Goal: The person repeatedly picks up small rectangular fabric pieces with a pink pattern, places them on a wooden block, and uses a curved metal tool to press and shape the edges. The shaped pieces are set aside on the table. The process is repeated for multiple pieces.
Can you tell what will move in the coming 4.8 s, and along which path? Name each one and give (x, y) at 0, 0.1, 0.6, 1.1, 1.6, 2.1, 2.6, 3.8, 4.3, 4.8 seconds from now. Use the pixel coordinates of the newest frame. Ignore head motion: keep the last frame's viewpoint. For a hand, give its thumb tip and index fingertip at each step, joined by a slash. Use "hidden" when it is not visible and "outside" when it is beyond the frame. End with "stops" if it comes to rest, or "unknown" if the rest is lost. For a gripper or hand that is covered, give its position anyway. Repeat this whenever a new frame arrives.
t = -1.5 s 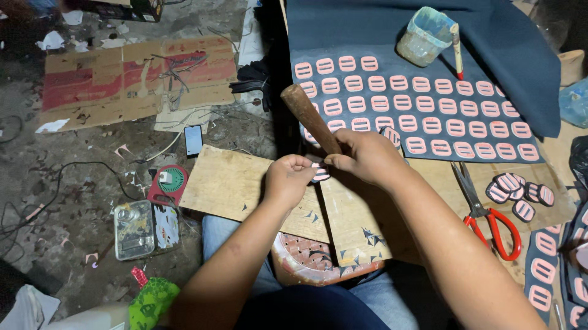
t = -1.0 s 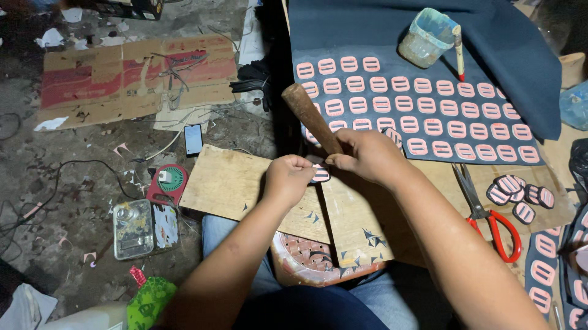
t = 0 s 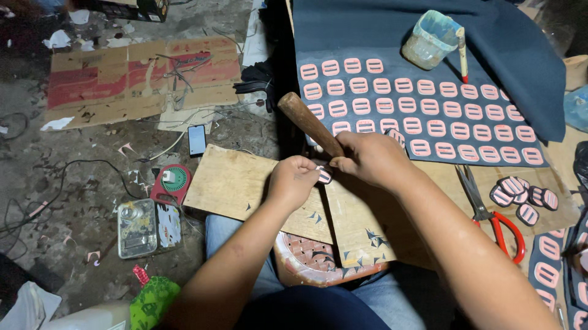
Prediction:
right hand: (336, 164)/(342, 149) (334, 166)/(342, 149) (337, 167)/(342, 150) (337, 170)/(345, 154) (338, 169)/(348, 154) (343, 167)/(348, 151) (340, 171)/(348, 156) (342, 172)/(351, 161) (338, 167)/(347, 154) (341, 168)/(350, 154)

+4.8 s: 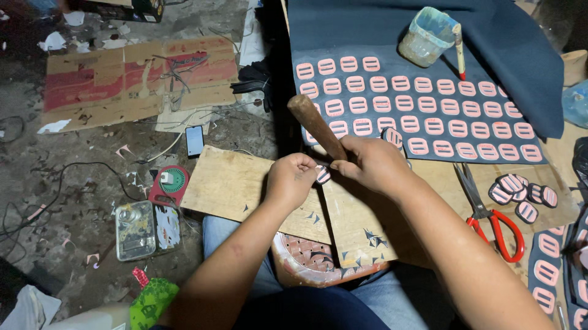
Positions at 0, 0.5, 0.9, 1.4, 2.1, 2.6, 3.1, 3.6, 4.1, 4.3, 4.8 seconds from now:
curved-head hammer with wooden handle: (329, 141) (329, 140) (332, 140) (332, 144) (399, 240) (396, 259) (385, 242) (389, 256) (390, 264) (394, 260) (378, 266)
small dark fabric piece with pink buckle pattern: (322, 173) (322, 174) (322, 175) (323, 176) (309, 217) (320, 226) (345, 243) (322, 231) (325, 236) (318, 230) (316, 224)
left hand: (316, 172)/(315, 171) (318, 174)/(316, 170) (319, 172)/(316, 169) (319, 173)/(312, 171) (301, 224)/(299, 214) (315, 230)/(315, 212) (332, 266)/(339, 262) (321, 236)/(314, 221) (326, 237)/(321, 223) (321, 231)/(307, 216) (321, 226)/(309, 215)
right hand: (338, 168)/(347, 153) (337, 168)/(347, 155) (338, 165)/(345, 152) (344, 172)/(347, 155) (414, 246)/(400, 220) (392, 260)/(378, 244) (371, 245)/(372, 228) (390, 237)/(369, 232) (395, 245)/(372, 242) (412, 240)/(386, 235) (370, 260)/(361, 244)

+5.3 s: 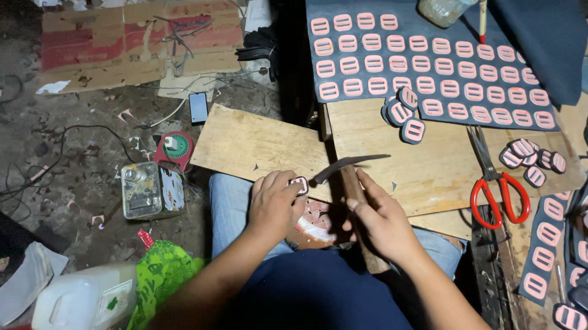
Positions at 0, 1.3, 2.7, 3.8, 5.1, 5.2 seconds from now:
curved-head hammer with wooden handle: (356, 197) (325, 175) (326, 178) (328, 175) (367, 182) (372, 186)
small dark fabric piece with pink buckle pattern: (298, 186) (293, 183) (293, 174) (287, 180) (285, 173) (296, 171)
left hand: (302, 199)/(300, 189) (298, 194)/(288, 184) (299, 184)/(287, 168) (296, 188)/(283, 167) (279, 165)/(287, 166) (292, 168)/(298, 165)
right hand: (351, 205)/(355, 172) (323, 194)/(330, 159) (323, 189)/(332, 155) (326, 186)/(334, 154) (359, 198)/(360, 170) (371, 197)/(371, 171)

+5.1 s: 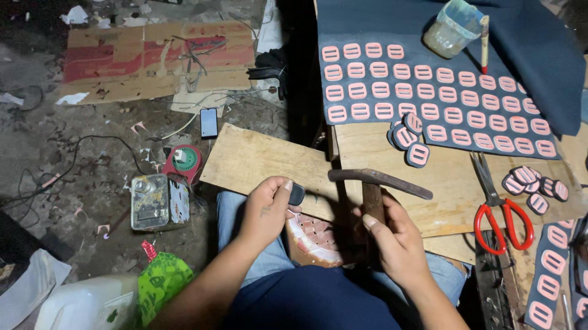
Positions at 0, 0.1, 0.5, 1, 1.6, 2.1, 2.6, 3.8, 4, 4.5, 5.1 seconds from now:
curved-head hammer with wooden handle: (373, 205) (379, 210) (399, 223) (416, 228) (402, 222) (436, 228) (420, 229) (391, 238) (413, 225) (403, 230) (404, 228)
small dark fabric piece with pink buckle pattern: (293, 193) (305, 192) (331, 198) (338, 201) (337, 213) (344, 227) (336, 212) (335, 220) (336, 214) (329, 218) (337, 213)
left hand: (288, 186)/(295, 186) (301, 189)/(306, 186) (336, 200)/(337, 199) (340, 202)/(344, 200) (346, 214)/(349, 217) (355, 234)/(355, 234) (344, 217)/(343, 206) (340, 226)/(345, 221) (339, 217)/(342, 207) (334, 218)/(338, 215) (339, 214)/(341, 206)
right hand: (366, 221)/(367, 194) (377, 221)/(377, 195) (409, 224)/(405, 204) (415, 231)/(405, 210) (403, 231)/(398, 204) (423, 238)/(419, 210) (410, 239)/(409, 217) (394, 238)/(376, 219) (406, 229)/(396, 206) (395, 238)/(393, 209) (403, 226)/(393, 209)

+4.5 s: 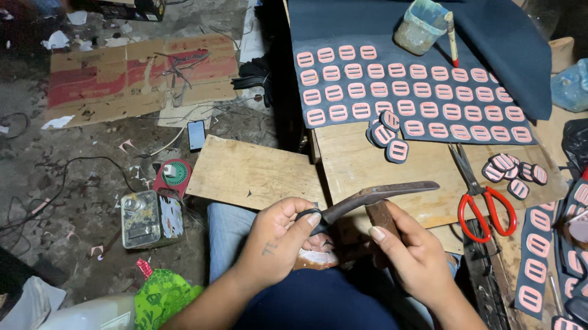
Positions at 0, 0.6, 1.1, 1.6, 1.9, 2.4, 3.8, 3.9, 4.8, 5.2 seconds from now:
curved-head hammer with wooden handle: (385, 225) (387, 223) (397, 219) (384, 208) (384, 212) (387, 216) (387, 216) (387, 216) (381, 212) (393, 206)
small dark fabric piece with pink buckle pattern: (311, 220) (318, 215) (317, 220) (317, 206) (319, 210) (340, 231) (520, 175) stops
small dark fabric piece with pink buckle pattern: (397, 151) (397, 151) (397, 151) (397, 151) (397, 151) (397, 151) (385, 174) (354, 201) (287, 198) (309, 159)
left hand: (315, 220)/(320, 216) (320, 215)/(323, 207) (326, 225)/(331, 223) (306, 204)/(321, 204) (311, 209)/(321, 203) (334, 226)/(338, 222) (320, 218)/(322, 208) (327, 220)/(333, 208) (282, 197)/(282, 186) (307, 156)/(308, 153)
right hand: (378, 234)/(375, 206) (385, 221)/(376, 206) (393, 224)/(386, 196) (381, 219)/(380, 193) (375, 220)/(373, 197) (360, 238)/(359, 216) (377, 182)/(382, 173) (361, 203)/(365, 194) (381, 237)/(392, 199) (413, 231)/(429, 203)

